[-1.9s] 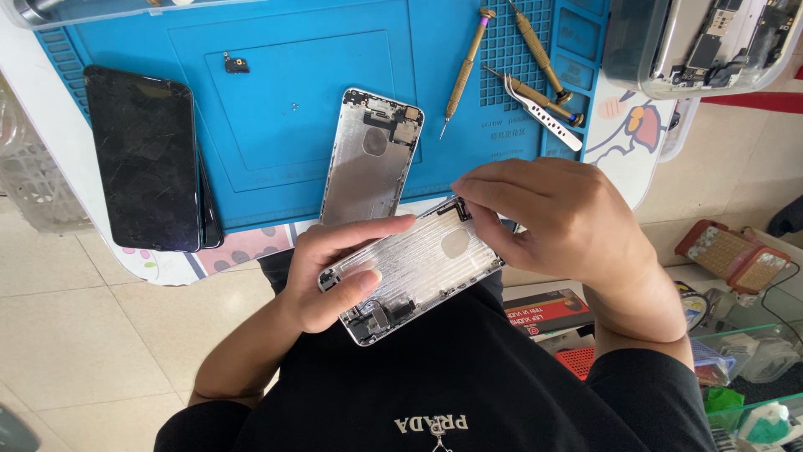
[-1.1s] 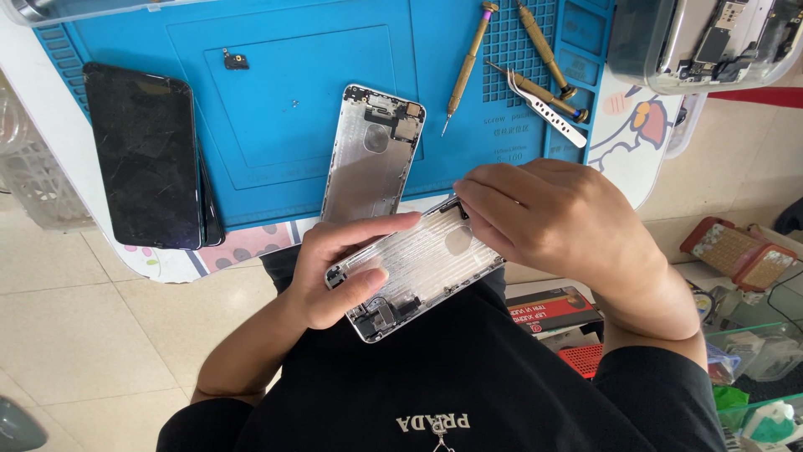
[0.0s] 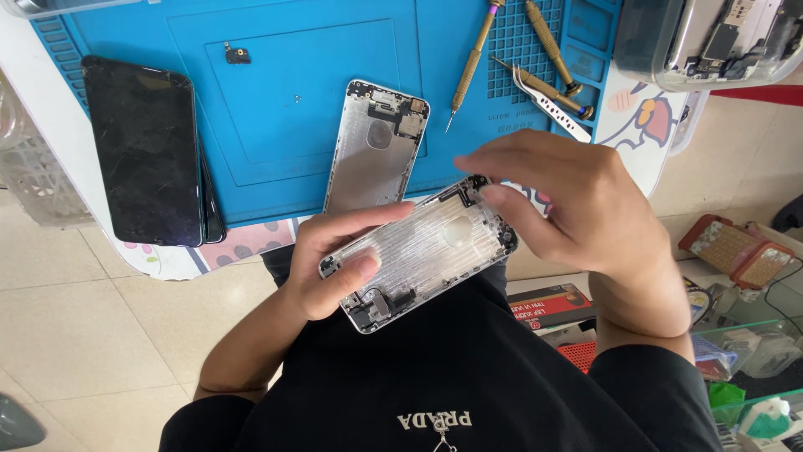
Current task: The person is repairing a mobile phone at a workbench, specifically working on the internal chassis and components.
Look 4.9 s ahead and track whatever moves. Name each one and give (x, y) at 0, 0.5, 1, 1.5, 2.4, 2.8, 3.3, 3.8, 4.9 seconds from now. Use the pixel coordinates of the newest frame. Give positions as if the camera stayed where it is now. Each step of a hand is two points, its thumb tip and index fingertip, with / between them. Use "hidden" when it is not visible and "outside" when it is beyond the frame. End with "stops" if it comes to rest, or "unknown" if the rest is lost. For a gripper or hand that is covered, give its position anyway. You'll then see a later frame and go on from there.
silver phone back housing with ribbed interior: (418, 254) (432, 240) (433, 255) (431, 256) (430, 253) (431, 254) (430, 253) (426, 264) (419, 266)
left hand: (368, 265)/(400, 211) (387, 270)/(405, 206) (423, 218)/(426, 184) (425, 214)/(422, 192) (424, 212)/(418, 194) (425, 213)/(419, 193) (426, 204)/(422, 192) (421, 202)/(414, 196) (410, 212)/(412, 198)
right hand: (489, 194)/(472, 164) (499, 272)/(466, 141) (454, 303)/(438, 182) (443, 299)/(433, 185) (429, 291)/(431, 184) (428, 292)/(432, 186) (431, 294)/(439, 187) (464, 316)/(432, 167) (446, 299)/(427, 170)

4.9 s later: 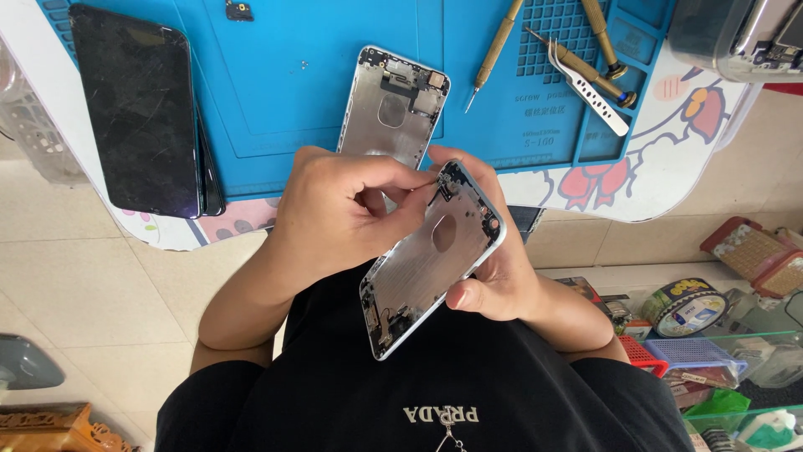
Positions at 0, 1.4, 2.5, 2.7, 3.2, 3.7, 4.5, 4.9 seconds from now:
silver phone back housing with ribbed interior: (429, 257) (419, 260) (408, 265) (375, 281) (316, 281) (310, 269) (321, 256) (322, 259)
brass precision screwdriver: (598, 26) (598, 26) (598, 26) (598, 26) (598, 26) (595, 11) outside outside
left hand: (423, 198)/(426, 182) (417, 194)/(422, 173) (405, 192)/(413, 173) (374, 209)/(385, 192) (308, 208)/(322, 183) (304, 191)/(317, 168) (310, 184)/(319, 164) (312, 188)/(322, 167)
right hand: (457, 299)/(444, 151) (446, 303)/(432, 149) (440, 321)/(419, 151) (413, 344)/(386, 169) (515, 113)/(465, 79) (497, 72)/(464, 42) (574, 8)/(606, 4) outside

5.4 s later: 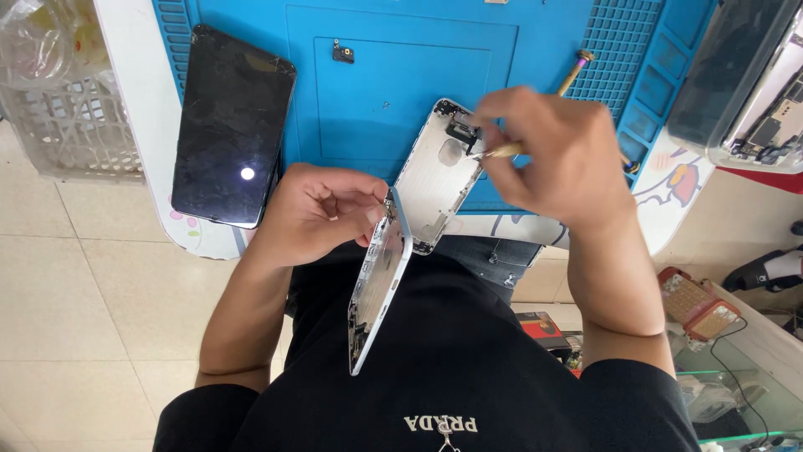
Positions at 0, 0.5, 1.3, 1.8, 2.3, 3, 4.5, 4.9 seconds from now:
brass precision screwdriver: (512, 149) (433, 156) (477, 56) (431, 112) (477, 50) (447, 28) (433, 34) (437, 33)
right hand: (497, 130)/(488, 110) (428, 144)/(395, 105) (441, 103)/(421, 82) (423, 142)/(389, 112) (455, 98)/(442, 78) (458, 15)/(447, 26) (419, 38)/(422, 57) (425, 34)/(427, 53)

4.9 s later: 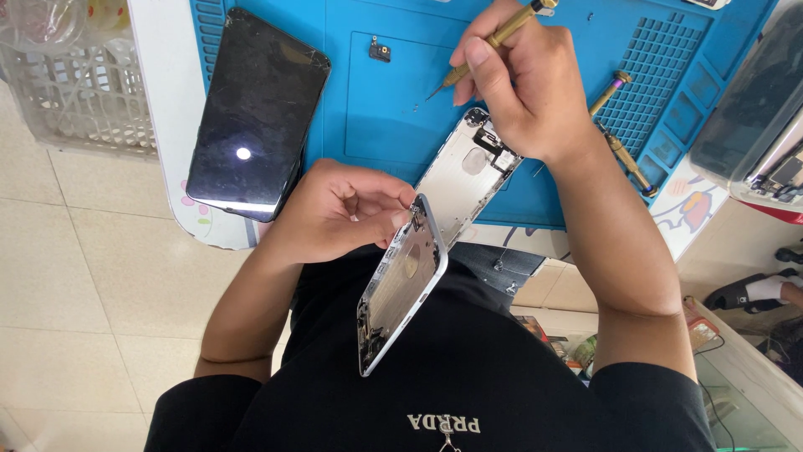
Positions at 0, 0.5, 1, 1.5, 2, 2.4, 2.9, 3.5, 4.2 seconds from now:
brass precision screwdriver: (491, 44) (490, 43) (489, 42) (494, 40) (498, 91) (516, 95) (514, 116) (513, 72) (513, 90)

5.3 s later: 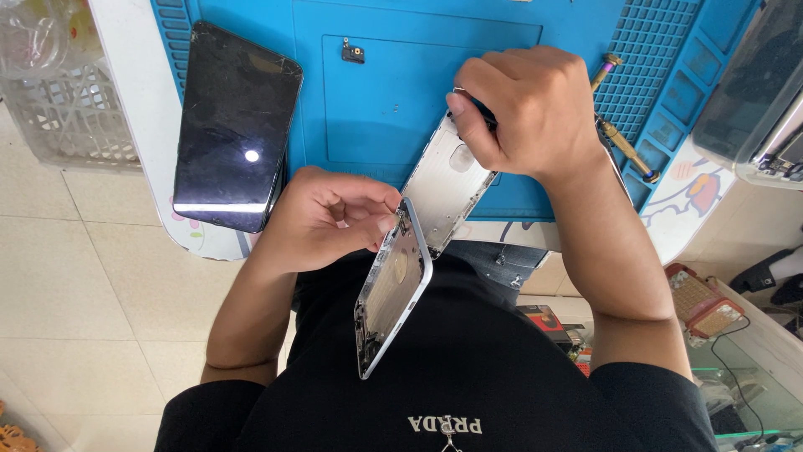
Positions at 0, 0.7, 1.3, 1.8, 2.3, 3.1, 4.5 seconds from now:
silver phone back housing with ribbed interior: (393, 286) (395, 286) (396, 286) (400, 282) (460, 237) (481, 206) (483, 173)
brass precision screwdriver: (477, 103) (477, 99) (483, 90) (497, 91) (564, 151) (555, 179) (496, 173)
left hand: (386, 225)/(397, 203) (385, 225)/(396, 203) (387, 224)/(397, 204) (389, 218)/(397, 198) (427, 187)/(428, 170) (441, 164)/(436, 147) (434, 164)/(408, 156)
right hand: (461, 100)/(479, 101) (454, 98)/(485, 102) (456, 98)/(476, 81) (473, 88)/(491, 78) (527, 147)/(553, 130) (534, 181)/(548, 168) (500, 174)/(507, 165)

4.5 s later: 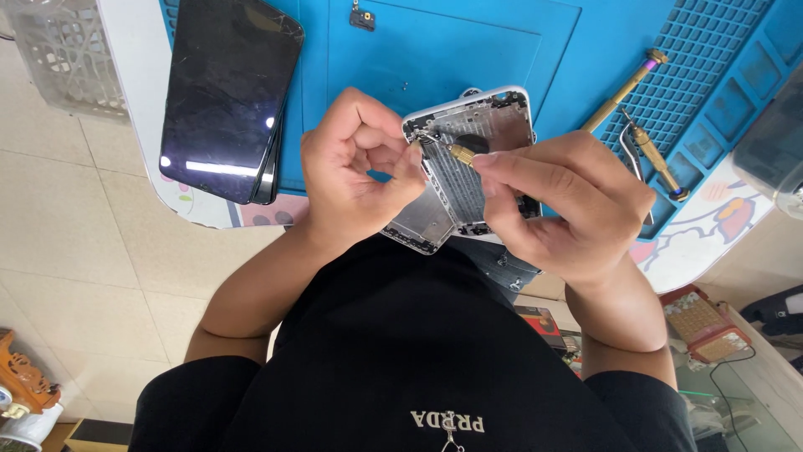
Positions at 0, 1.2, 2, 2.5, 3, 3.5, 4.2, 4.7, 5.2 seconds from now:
brass precision screwdriver: (483, 164) (490, 165) (488, 164) (493, 160) (495, 158) (495, 160) (483, 153) (534, 167) (654, 102)
right hand: (489, 166)/(494, 156) (484, 158)/(488, 149) (487, 159)/(485, 149) (491, 157)/(493, 144) (492, 153)/(493, 143) (495, 156)/(491, 138) (469, 162)/(454, 134) (506, 164)/(513, 140) (634, 113)/(608, 85)

